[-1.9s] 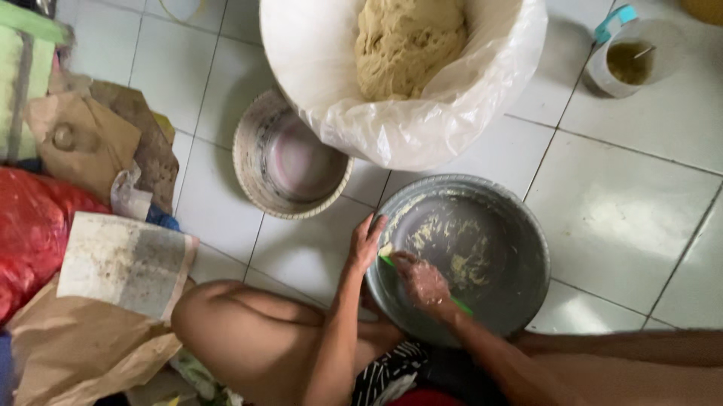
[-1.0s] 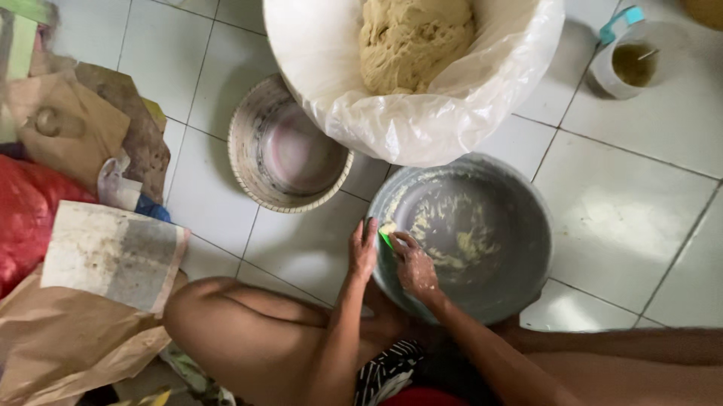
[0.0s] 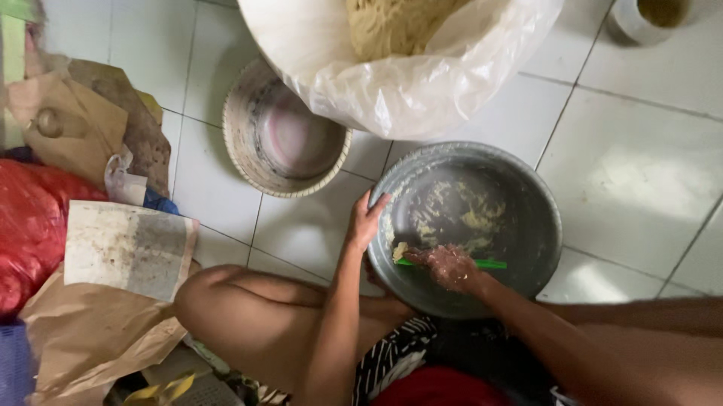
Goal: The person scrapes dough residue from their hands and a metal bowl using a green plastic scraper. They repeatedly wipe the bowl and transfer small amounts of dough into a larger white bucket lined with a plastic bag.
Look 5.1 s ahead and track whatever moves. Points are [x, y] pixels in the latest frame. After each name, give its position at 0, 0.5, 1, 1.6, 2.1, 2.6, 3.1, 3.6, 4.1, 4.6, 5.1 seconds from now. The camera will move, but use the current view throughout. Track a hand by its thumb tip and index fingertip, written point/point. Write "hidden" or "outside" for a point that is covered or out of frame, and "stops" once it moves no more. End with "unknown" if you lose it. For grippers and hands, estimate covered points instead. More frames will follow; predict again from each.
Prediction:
green plastic scraper: [447, 263] [399, 252] [409, 239] [404, 220] [404, 197] [493, 203] [474, 258] [483, 250] [460, 213] [443, 223] [437, 243]
grey metal bowl: [464, 230] [457, 242] [465, 238] [466, 222] [463, 208] [466, 208] [471, 211] [467, 211] [469, 220] [464, 225] [465, 232]
left hand: [387, 202]/[385, 197] [370, 208]/[379, 208] [384, 196]/[385, 190] [374, 213]/[382, 212] [376, 219]/[379, 217] [382, 210]/[377, 205] [396, 226]/[385, 214] [394, 232]/[389, 221] [393, 232]/[389, 225] [373, 231]/[382, 221] [372, 233]/[386, 238]
right hand: [426, 262]/[403, 251] [405, 250]/[389, 228] [412, 247]/[400, 228] [406, 228]/[399, 208] [403, 210]/[400, 188] [465, 192]/[450, 180] [478, 263]/[459, 242] [459, 258]/[444, 238] [449, 230]/[419, 224] [441, 239]/[410, 232] [432, 248]/[411, 238]

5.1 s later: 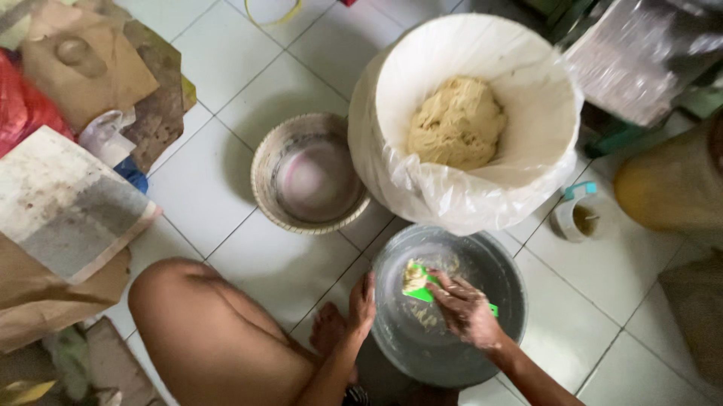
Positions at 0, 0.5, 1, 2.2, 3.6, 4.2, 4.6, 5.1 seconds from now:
green plastic scraper: [447, 295] [608, 178] [627, 184] [453, 340] [473, 309] [481, 300] [477, 286] [447, 269]
left hand: [370, 276]/[375, 286] [380, 273]/[383, 281] [376, 267]/[374, 263] [411, 240]/[413, 219] stops
right hand: [439, 300]/[429, 283] [566, 132]/[573, 130] [618, 193]/[612, 200] [450, 355]/[455, 334] [468, 320]/[471, 305] [475, 304]/[466, 281] [467, 296]/[460, 279] [445, 286]/[430, 263]

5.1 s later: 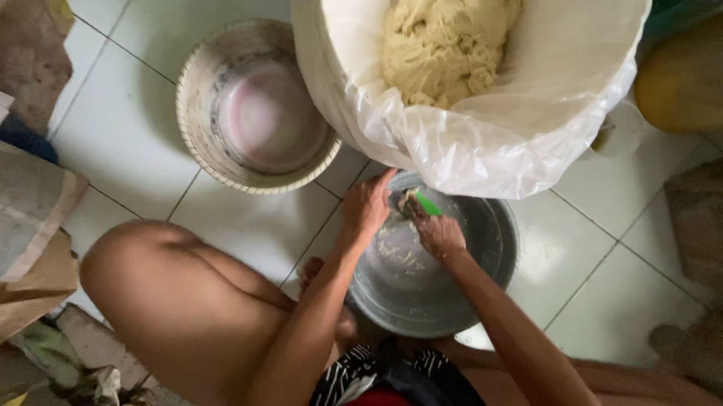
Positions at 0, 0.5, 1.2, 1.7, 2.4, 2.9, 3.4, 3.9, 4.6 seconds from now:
green plastic scraper: [432, 211] [450, 268] [438, 279] [416, 271] [401, 254] [406, 225] [462, 269] [432, 239] [442, 254]
left hand: [389, 191]/[396, 167] [387, 190]/[391, 167] [388, 193]/[392, 172] [388, 193]/[389, 173] [385, 195]/[387, 174] stops
right hand: [430, 230]/[413, 205] [450, 283]/[433, 256] [431, 293]/[418, 274] [411, 290]/[409, 280] [388, 261]/[391, 240] [398, 242]/[394, 219] [461, 285]/[450, 263] [421, 252]/[419, 234] [442, 273]/[424, 247]

